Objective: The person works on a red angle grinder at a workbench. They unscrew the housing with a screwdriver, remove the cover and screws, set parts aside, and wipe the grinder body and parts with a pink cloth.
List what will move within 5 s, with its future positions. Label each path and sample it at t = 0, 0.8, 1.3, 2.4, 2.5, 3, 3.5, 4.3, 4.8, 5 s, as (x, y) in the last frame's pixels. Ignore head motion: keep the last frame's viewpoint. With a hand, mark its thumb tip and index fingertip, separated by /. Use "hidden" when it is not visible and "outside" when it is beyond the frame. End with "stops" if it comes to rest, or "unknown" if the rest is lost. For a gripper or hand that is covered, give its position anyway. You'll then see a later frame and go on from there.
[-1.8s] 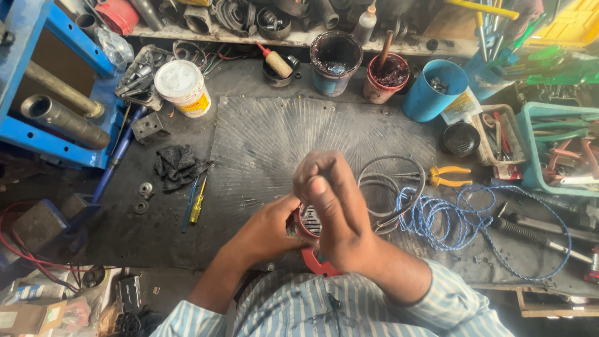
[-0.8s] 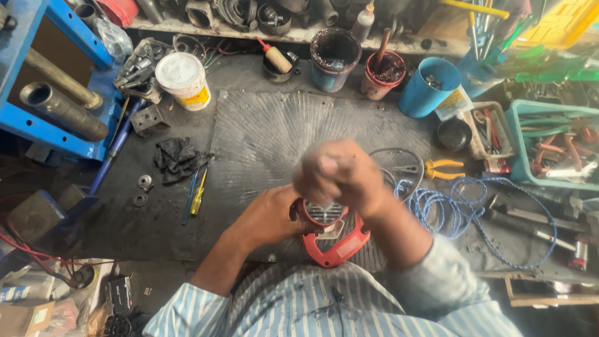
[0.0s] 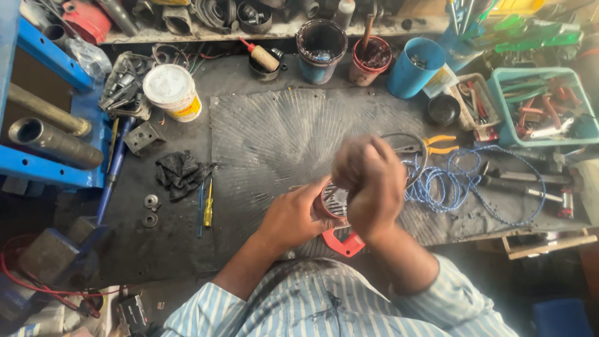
green-handled screwdriver: hidden (333, 191) hidden (338, 176) (347, 170) (339, 177) (356, 170) (381, 191) (377, 190) (386, 183)
left hand: (344, 226)/(329, 176) (335, 233)/(323, 180) (336, 232)/(320, 189) (312, 207)/(319, 189) (317, 206)/(323, 188) (324, 203)/(323, 186) (322, 209)/(312, 193) (137, 212)/(142, 210) (149, 214)/(147, 204) (149, 213)/(143, 200)
right hand: (365, 150)/(345, 169) (357, 165)/(342, 181) (342, 177)/(336, 192) (378, 167)/(334, 183) (382, 155)/(333, 186) (325, 195)/(328, 181) (338, 186)/(338, 177) (365, 205)/(368, 202) (363, 210)/(364, 208) (371, 203)/(373, 203)

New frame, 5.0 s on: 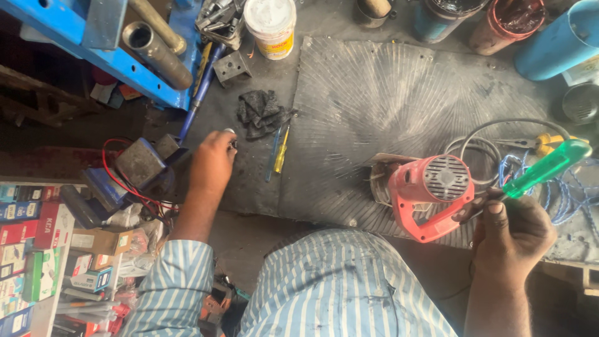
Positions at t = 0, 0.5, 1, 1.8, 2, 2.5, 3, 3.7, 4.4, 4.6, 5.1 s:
red power tool body: (427, 194) (427, 194) (445, 200) (450, 202) (456, 205) (467, 204) (484, 206) (453, 192) (444, 191) (440, 190) (445, 193)
green-handled screwdriver: (524, 183) (546, 164) (458, 143) (512, 167) (515, 188) (445, 151) (457, 186) (248, 170) (372, 164) (363, 167) (340, 152)
round slotted vent cover: (446, 177) (446, 177) (449, 179) (433, 181) (438, 187) (427, 184) (440, 172) (225, 142) stops
left hand: (236, 150)/(234, 135) (255, 128)/(248, 118) (472, 148)/(463, 137) (536, 176)/(531, 161) (531, 187)/(526, 173) (468, 158)/(448, 149) (470, 197)/(463, 171) (245, 146)/(250, 150) (381, 173)/(373, 160) (384, 167)/(387, 167) (343, 192)/(333, 181)
right hand: (494, 202)/(493, 201) (527, 185)/(527, 178) (471, 198)/(507, 143) (476, 217)/(495, 157) (474, 215)/(491, 157) (482, 216)/(489, 161) (503, 185)/(494, 173) (478, 210)/(498, 172) (464, 211)/(494, 169) (459, 210)/(486, 166) (442, 207)/(496, 157)

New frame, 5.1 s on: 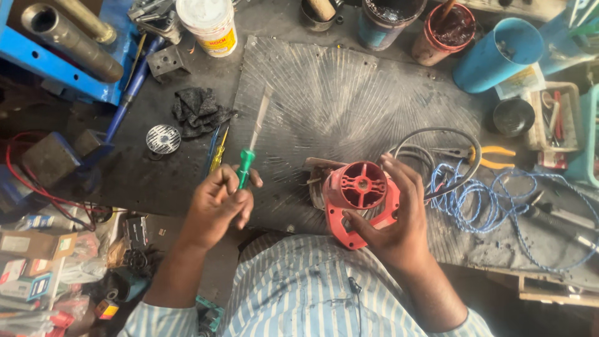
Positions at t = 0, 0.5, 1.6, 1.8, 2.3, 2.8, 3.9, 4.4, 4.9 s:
red power tool body: (358, 199) (328, 192) (341, 203) (341, 203) (341, 203) (341, 203) (341, 203) (341, 203) (332, 195)
green-handled screwdriver: (248, 154) (254, 196) (199, 232) (185, 231) (180, 216) (184, 239) (229, 239) (243, 232) (247, 185)
left hand: (247, 196)/(242, 185) (238, 209)/(254, 188) (220, 248)/(204, 243) (194, 240)/(196, 219) (174, 223)/(176, 205) (182, 248)/(190, 231) (203, 245)/(216, 229) (235, 240)/(239, 226) (237, 196)/(247, 178)
right hand: (345, 213)/(386, 163) (302, 194)/(322, 157) (230, 244)/(233, 236) (247, 235)/(246, 225) (209, 243)/(210, 229) (197, 251)/(194, 238) (240, 251)/(240, 246) (250, 251)/(259, 241) (297, 197)/(321, 166)

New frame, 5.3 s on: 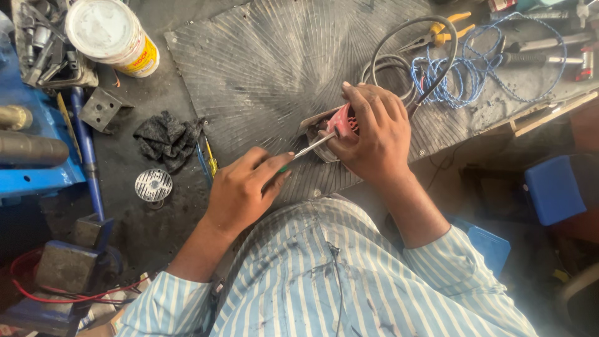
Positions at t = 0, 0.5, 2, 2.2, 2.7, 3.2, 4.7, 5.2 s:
red power tool body: (343, 126) (340, 130) (347, 138) (346, 139) (343, 139) (338, 135) (352, 133) (363, 124)
green-handled screwdriver: (294, 157) (292, 165) (295, 150) (296, 156) (278, 155) (301, 139) (312, 131) (282, 144)
small carbon brush with spring: hidden hidden hidden hidden hidden hidden (337, 132) (311, 139)
left hand: (288, 175)/(292, 153) (293, 161)/(287, 163) (298, 159)/(281, 149) (300, 163)/(283, 149) (298, 169)/(273, 152) (316, 141)/(312, 134) (338, 139)/(334, 124) (310, 145)/(305, 136)
right hand: (327, 129)/(347, 88) (331, 139)/(333, 111) (347, 139)/(345, 125) (348, 138)/(346, 125) (343, 136)/(342, 125) (334, 126)/(334, 116) (341, 137)/(350, 120) (350, 147)/(362, 132)

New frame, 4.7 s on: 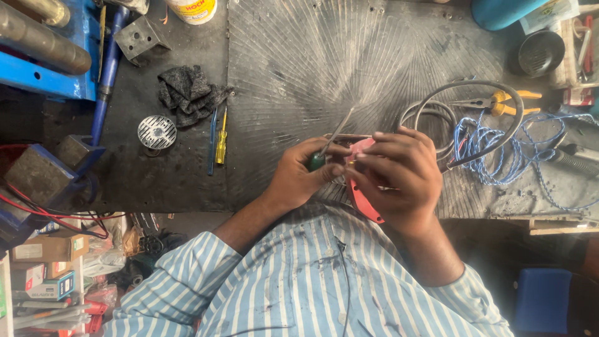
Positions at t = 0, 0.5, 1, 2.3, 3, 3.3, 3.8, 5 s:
red power tool body: (363, 170) (377, 167) (358, 183) (358, 183) (429, 187) (434, 186) (432, 179) (407, 177)
green-handled screwdriver: (323, 153) (288, 151) (185, 174) (255, 229) (499, 188) (490, 184) (473, 177) (485, 173)
small carbon brush with spring: (350, 160) (323, 155) (243, 161) (174, 157) stops
left hand: (344, 172)/(348, 155) (316, 165)/(314, 153) (208, 183)/(209, 171) (242, 242)/(249, 229) (458, 177)/(485, 118) (454, 181)/(495, 120) (450, 171)/(485, 114) (479, 176)/(475, 171)
right hand: (349, 172)/(364, 159) (353, 187)/(370, 179) (223, 181)/(217, 164) (259, 251)/(266, 225) (505, 202)/(508, 186) (499, 196)/(501, 182) (489, 177)/(475, 188) (512, 180)/(508, 173)

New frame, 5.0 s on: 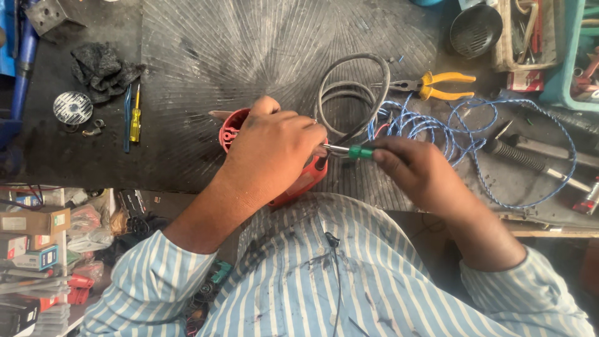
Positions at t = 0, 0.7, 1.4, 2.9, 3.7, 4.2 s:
red power tool body: (276, 154) (276, 155) (276, 156) (280, 155) (295, 159) (265, 151)
green-handled screwdriver: (356, 152) (359, 151) (356, 153) (359, 147) (414, 139) (313, 162)
left hand: (320, 151)/(315, 144) (317, 145)/(307, 148) (315, 145)/(308, 150) (304, 138)/(305, 125) (309, 142)/(314, 123) (166, 129)/(176, 127)
right hand: (381, 159)/(380, 153) (375, 165)/(380, 146) (376, 163)/(369, 152) (374, 161)/(374, 147) (401, 156)/(412, 145) (298, 164)/(320, 158)

